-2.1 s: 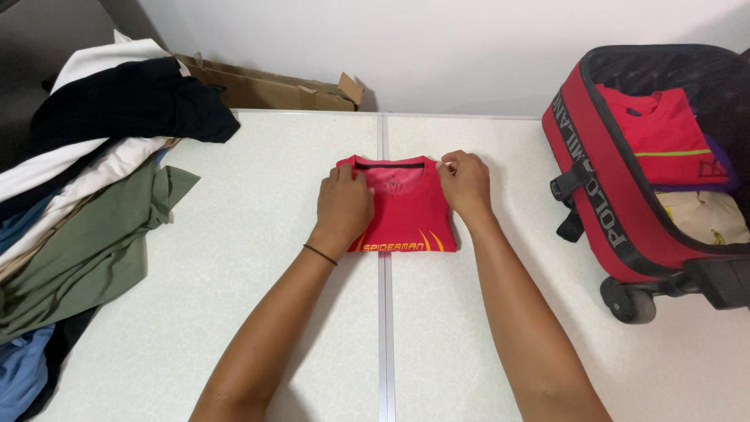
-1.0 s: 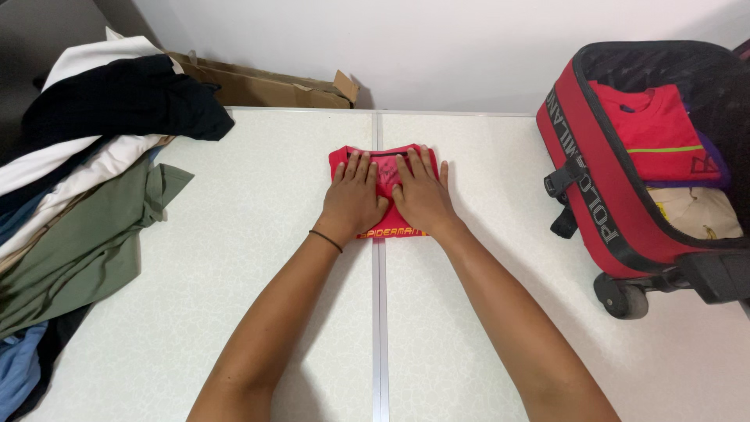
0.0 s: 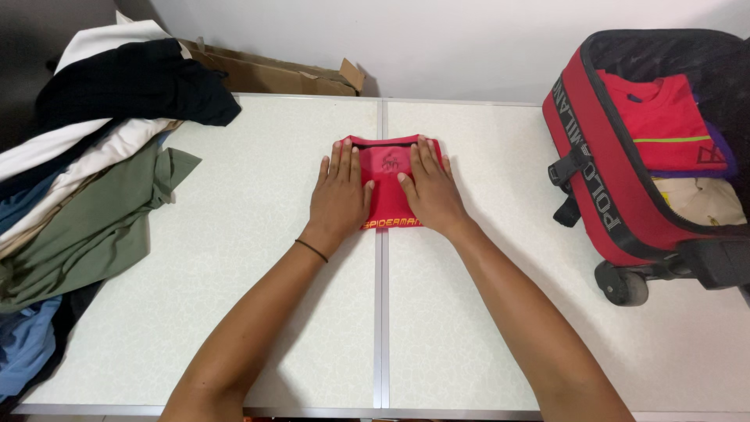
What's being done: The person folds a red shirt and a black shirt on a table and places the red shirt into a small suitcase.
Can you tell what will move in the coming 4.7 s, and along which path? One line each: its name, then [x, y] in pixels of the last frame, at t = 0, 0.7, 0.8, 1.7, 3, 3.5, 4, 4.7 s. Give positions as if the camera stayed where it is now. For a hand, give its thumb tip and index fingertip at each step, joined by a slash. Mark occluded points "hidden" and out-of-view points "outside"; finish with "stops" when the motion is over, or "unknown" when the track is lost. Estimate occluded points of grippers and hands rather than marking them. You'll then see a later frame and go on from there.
red Spiderman shirt: [388, 185] [388, 185] [388, 185] [400, 186] [432, 182] [506, 136] [677, 105] [713, 153]
left hand: [371, 182]/[352, 148] [366, 210]/[333, 181] [367, 208]/[331, 181] [365, 166]/[361, 175] [381, 152]/[383, 156] [451, 99]/[448, 103] [632, 48]/[610, 57] [683, 101]/[655, 94]
right hand: [400, 173]/[416, 143] [411, 198]/[441, 171] [412, 196]/[445, 171] [439, 161]/[437, 169] [475, 140]/[482, 152] [572, 94]/[574, 97] outside outside

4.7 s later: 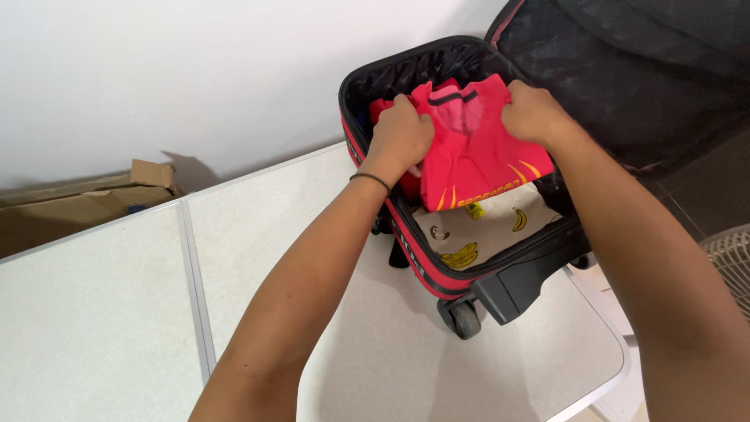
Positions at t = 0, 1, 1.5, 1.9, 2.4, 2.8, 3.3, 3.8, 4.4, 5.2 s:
red Spiderman shirt: [475, 147] [480, 174] [453, 127] [446, 129] [443, 131] [438, 136] stops
left hand: [424, 115]/[406, 112] [433, 150]/[418, 145] [408, 105]/[382, 98] [401, 119]/[376, 112] [397, 124]/[365, 117] [401, 108]/[394, 87] [412, 137]/[411, 121] [440, 160]/[425, 119] [440, 177]/[421, 164] [438, 160]/[424, 168]
right hand: [510, 106]/[510, 99] [507, 139]/[495, 142] [488, 93]/[485, 82] [476, 96]/[483, 91] [473, 99]/[481, 95] [451, 102]/[452, 87] [440, 121]/[433, 102] [458, 145]/[471, 146] [454, 149]/[465, 157] [460, 120]/[474, 138]

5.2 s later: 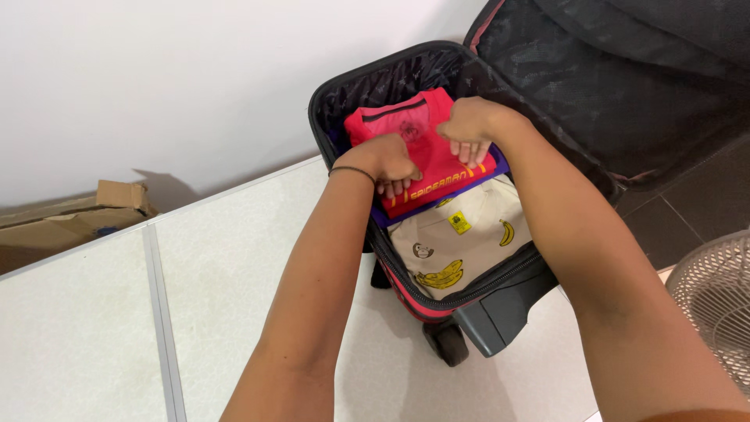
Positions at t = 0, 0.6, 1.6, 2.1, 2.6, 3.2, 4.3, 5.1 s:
left hand: [420, 179]/[404, 188] [416, 196]/[397, 201] [411, 189]/[394, 184] [376, 149]/[370, 150] [212, 177]/[211, 180] [37, 322]/[38, 322] outside outside
right hand: [444, 133]/[460, 152] [460, 137]/[473, 155] [465, 133]/[467, 119] [414, 144]/[415, 113] [270, 178]/[269, 142] [136, 305]/[131, 266] outside outside

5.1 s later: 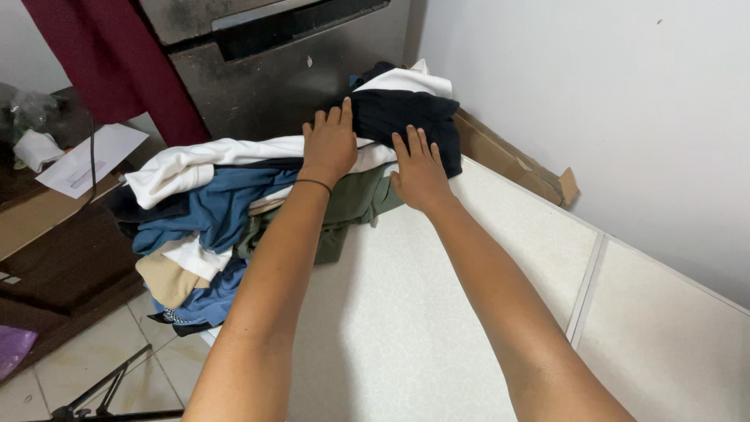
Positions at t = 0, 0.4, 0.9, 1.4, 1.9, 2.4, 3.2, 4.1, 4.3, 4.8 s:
black T-shirt: [393, 120] [388, 119] [379, 110] [376, 103] [427, 109] [514, 159] [577, 277] [554, 320] [541, 315] [543, 326]
left hand: [352, 138]/[345, 99] [351, 140]/[353, 125] [336, 104]/[336, 86] [313, 125]/[311, 104] [349, 83]/[355, 60] [479, 122]/[500, 98] [525, 298]/[519, 283] [524, 255]/[551, 243] [498, 251]/[530, 225] [505, 258]/[488, 236]
right hand: [394, 174]/[397, 134] [389, 157]/[392, 110] [388, 120]/[390, 100] [430, 84]/[433, 55] [520, 94]/[525, 76] [613, 203]/[632, 150] [719, 366]/[691, 344] [682, 344]/[678, 312] [644, 331]/[652, 276] [640, 323]/[647, 323]

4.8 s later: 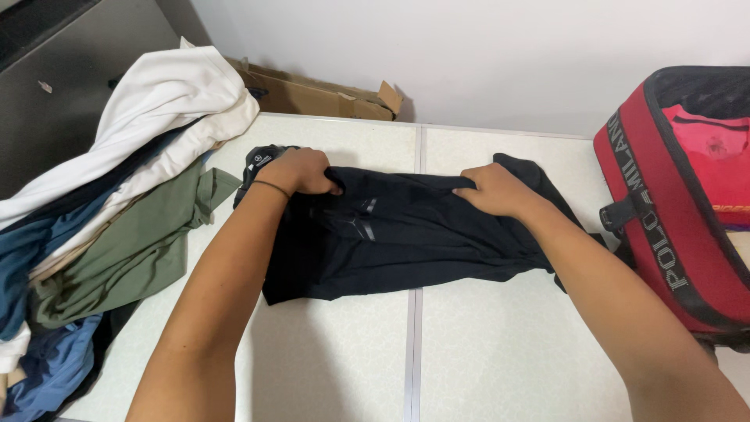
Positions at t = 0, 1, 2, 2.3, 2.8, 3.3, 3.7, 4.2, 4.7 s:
black T-shirt: [408, 232] [402, 224] [394, 160] [402, 167] [394, 195] [396, 195] [397, 189] [397, 221] [401, 234]
left hand: [337, 194]/[317, 181] [325, 196]/[334, 186] [321, 199]/[323, 172] [360, 216]/[349, 179] [355, 233]/[338, 243] [352, 150]/[342, 152] [350, 154]/[346, 145] [364, 200]/[345, 174] [367, 204]/[344, 181]
right hand: [457, 193]/[465, 190] [471, 184]/[477, 174] [488, 180]/[483, 167] [499, 194]/[465, 182] [522, 248]/[491, 227] [469, 159]/[475, 153] [469, 155]/[473, 137] [465, 198]/[467, 177] [504, 184]/[516, 167]

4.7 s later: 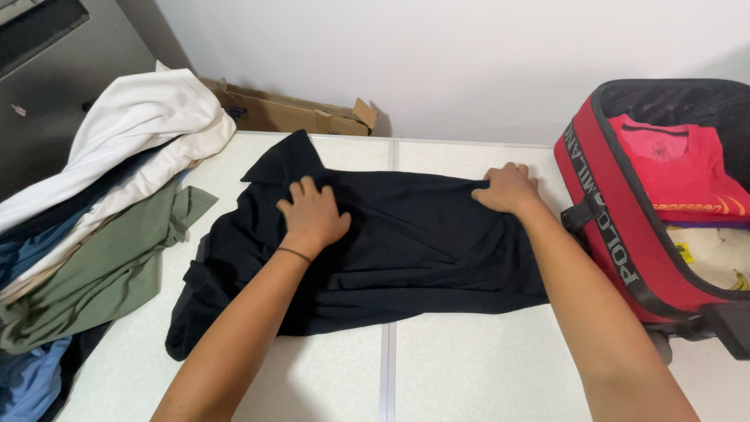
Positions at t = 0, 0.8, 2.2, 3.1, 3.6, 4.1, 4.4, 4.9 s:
black T-shirt: [381, 246] [378, 235] [378, 279] [372, 264] [367, 267] [362, 268] [358, 274] [371, 261]
left hand: [347, 218]/[324, 197] [372, 165]/[369, 162] [367, 197]/[359, 190] [241, 175]/[240, 179] [253, 198]/[255, 187] [225, 206]/[209, 195] [274, 183]/[269, 170] [291, 155]/[274, 139]
right hand: [477, 195]/[488, 180] [474, 140]/[484, 105] [463, 192]/[485, 180] [464, 175]/[481, 159] [286, 178]/[279, 165] [283, 176]/[287, 156] [341, 166]/[344, 160] [410, 176]/[412, 154]

